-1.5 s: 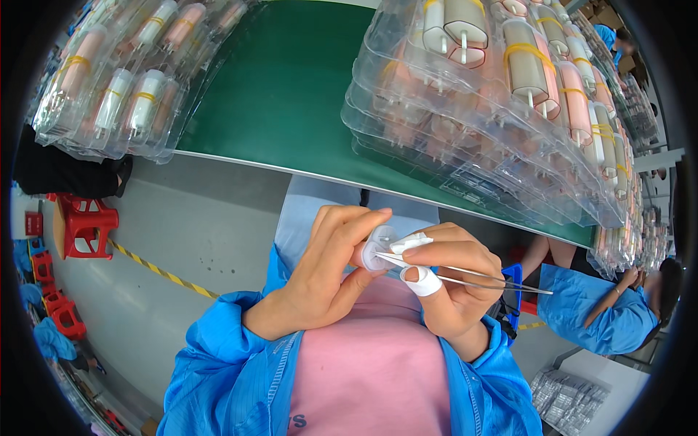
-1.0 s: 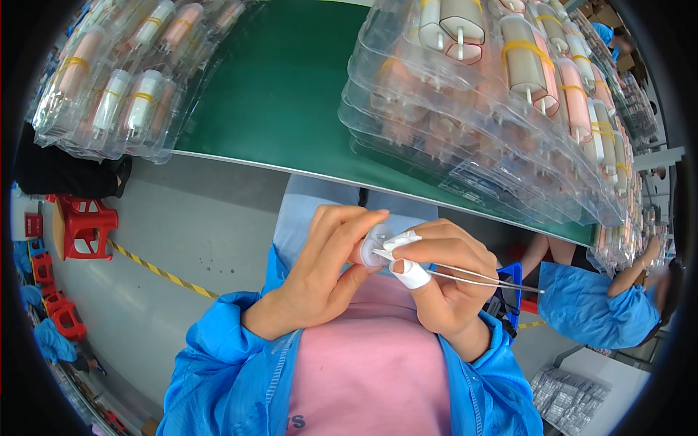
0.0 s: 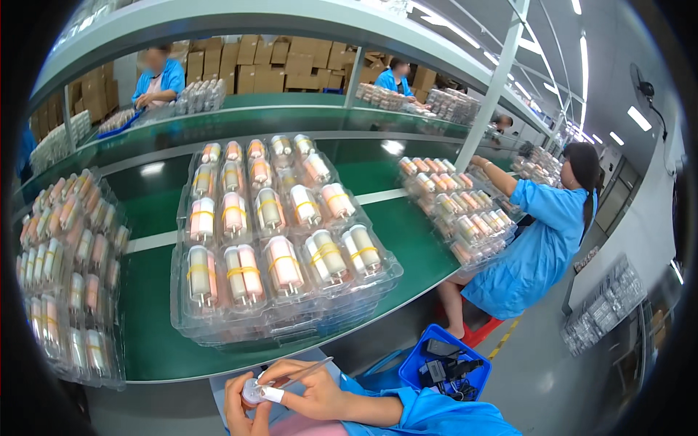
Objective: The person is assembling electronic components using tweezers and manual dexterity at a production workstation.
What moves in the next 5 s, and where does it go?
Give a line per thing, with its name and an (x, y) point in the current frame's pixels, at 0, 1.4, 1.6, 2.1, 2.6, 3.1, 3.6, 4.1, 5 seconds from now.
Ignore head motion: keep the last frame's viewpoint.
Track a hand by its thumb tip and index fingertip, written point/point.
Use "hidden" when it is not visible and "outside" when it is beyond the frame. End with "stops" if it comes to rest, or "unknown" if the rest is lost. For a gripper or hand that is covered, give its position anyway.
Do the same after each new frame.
metal tweezers: (297, 377) (335, 368) (332, 369) (332, 368) (324, 351) (305, 351) (308, 354) (346, 362) (324, 382)
rubber-banded bundle of three tubes: (252, 393) (283, 388) (280, 389) (277, 387) (280, 372) (262, 370) (262, 373) (274, 382) (277, 391)
left hand: (266, 402)/(248, 374) (288, 403)/(286, 374) (286, 402)/(284, 374) (284, 399)/(284, 371) (281, 385)/(285, 358) (265, 380)/(268, 357) (267, 383)/(270, 360) (283, 395)/(275, 360) (292, 405)/(273, 368)
right hand: (271, 394)/(260, 380) (302, 385)/(297, 372) (300, 385)/(294, 373) (301, 388)/(294, 375) (294, 366)/(284, 351) (277, 364)/(276, 368) (281, 367)/(275, 361) (306, 378)/(304, 365) (290, 401)/(286, 386)

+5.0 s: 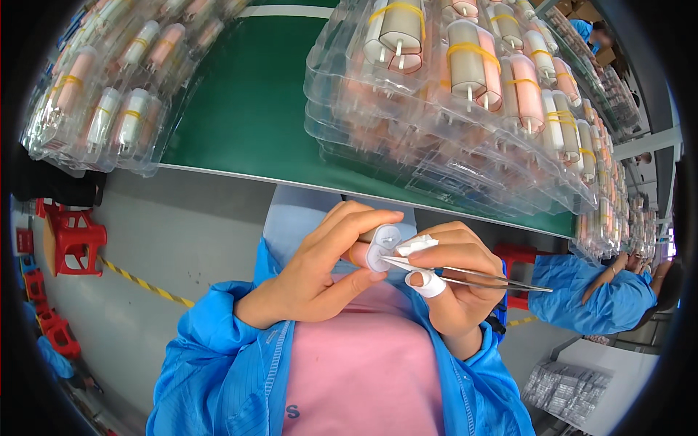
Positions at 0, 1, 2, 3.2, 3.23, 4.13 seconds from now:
metal tweezers: (467, 277) (474, 267) (473, 266) (479, 265) (477, 265) (464, 264)
left hand: (382, 277)/(396, 216) (377, 283)/(395, 228) (384, 286)/(399, 232) (382, 281)/(393, 223) (383, 282)/(393, 223) (382, 270)/(392, 207)
right hand: (397, 276)/(412, 255) (414, 268)/(429, 244) (414, 257)/(422, 243) (419, 259)/(432, 240) (418, 259)/(431, 240) (405, 260)/(421, 242)

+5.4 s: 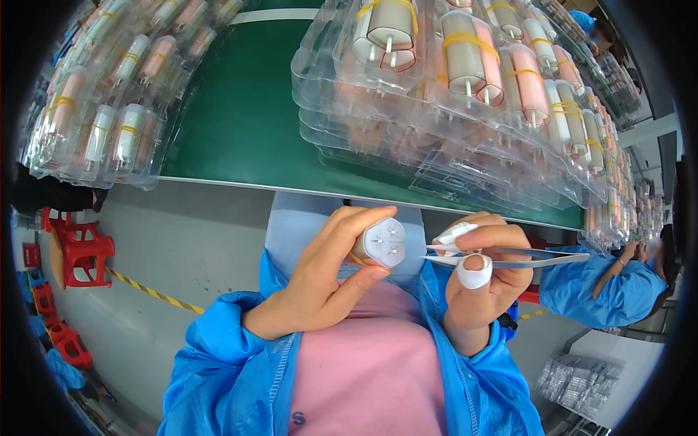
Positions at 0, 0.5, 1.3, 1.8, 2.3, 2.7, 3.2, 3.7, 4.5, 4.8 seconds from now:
metal tweezers: (505, 257) (486, 273) (518, 348) (599, 321) (560, 201) (557, 206) (550, 201) (564, 229) (482, 273) (480, 266)
rubber-banded bundle of three tubes: (381, 243) (382, 254) (368, 250) (307, 230) outside hidden hidden hidden outside outside
rubber-banded bundle of three tubes: (542, 27) (542, 27) (542, 27) (542, 27) (542, 27) (542, 27) (544, 26) hidden (371, 258) (371, 266)
left hand: (383, 270)/(388, 210) (382, 275)/(392, 221) (380, 272)/(388, 213) (320, 265)/(315, 193) outside (515, 13)/outside (538, 35)/(532, 11) unknown
right hand: (444, 264)/(460, 236) (418, 282)/(438, 250) (488, 374)/(520, 337) (597, 340)/(607, 305) (544, 184)/(539, 184) (542, 187)/(537, 187) (538, 184)/(540, 178) (553, 210)/(553, 203) (408, 279)/(423, 254) (408, 276)/(422, 250)

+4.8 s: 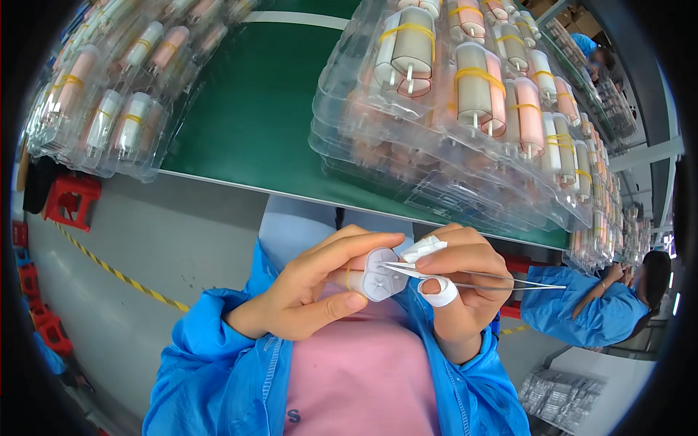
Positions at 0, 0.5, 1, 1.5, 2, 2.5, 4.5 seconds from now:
metal tweezers: (473, 279) (470, 276) (473, 279) (440, 311) (468, 286) (469, 276) (437, 296)
rubber-banded bundle of three tubes: (371, 275) (368, 278) (370, 281) (363, 263) (366, 273) (368, 261) (372, 254)
left hand: (369, 309)/(393, 239) (370, 307)/(398, 240) (369, 310)/(396, 244) (371, 292)/(384, 230) (368, 302)/(389, 238) (377, 293)/(378, 230) (361, 267)/(388, 220)
right hand: (407, 286)/(422, 262) (405, 280)/(418, 261) (409, 277)/(417, 265) (393, 272)/(394, 259) (402, 280)/(416, 263) (411, 275)/(422, 254) (390, 271)/(395, 259)

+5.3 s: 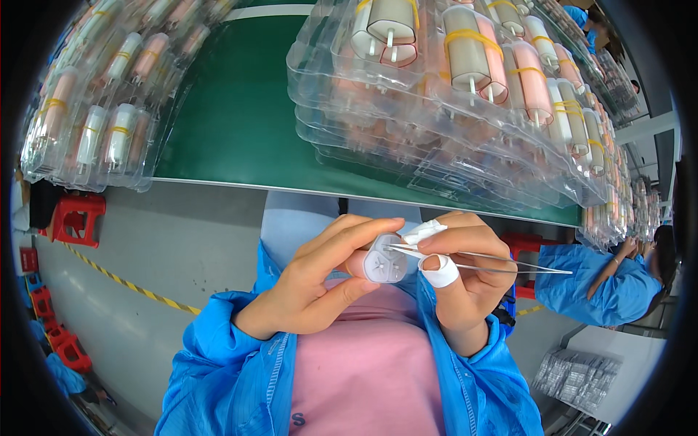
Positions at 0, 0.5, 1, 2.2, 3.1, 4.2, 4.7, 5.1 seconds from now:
metal tweezers: (480, 262) (475, 259) hidden (498, 255) (469, 265) (465, 260) stops
rubber-banded bundle of three tubes: (378, 261) (379, 259) (380, 260) (376, 253) (374, 241) (376, 247) stops
left hand: (378, 286)/(395, 222) (379, 285)/(393, 221) (376, 287)/(393, 225) (375, 281)/(392, 217) (378, 271)/(382, 205) (374, 264)/(390, 212) (374, 260)/(385, 208) (373, 266)/(389, 212)

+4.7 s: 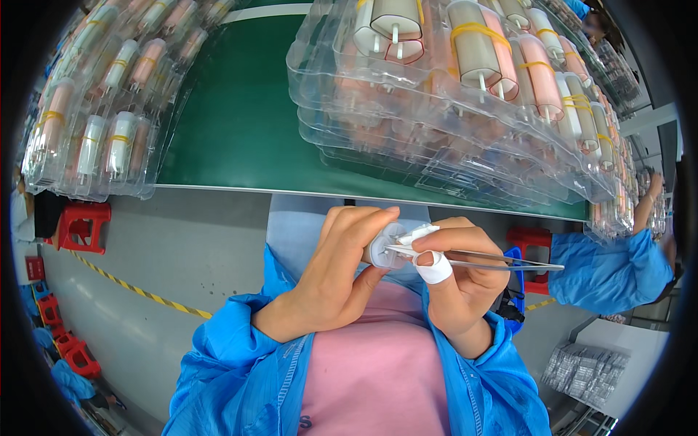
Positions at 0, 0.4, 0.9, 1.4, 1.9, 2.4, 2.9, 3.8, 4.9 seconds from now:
metal tweezers: (474, 259) (474, 260) (462, 225) (471, 263) (470, 262) (457, 195) (478, 255) stops
left hand: (385, 261)/(395, 209) (383, 267)/(399, 213) (366, 252)/(393, 209) (380, 263)/(389, 203) (378, 259)/(391, 204) (365, 249)/(385, 209) (364, 257)/(391, 206) (383, 273)/(389, 212) (384, 270)/(389, 210)
right hand: (411, 258)/(419, 241) (409, 255)/(414, 243) (400, 244)/(400, 232) (402, 256)/(414, 238) (401, 251)/(404, 237) (396, 232)/(399, 225) (407, 259)/(416, 243) (412, 250)/(419, 231) (410, 242)/(414, 228)

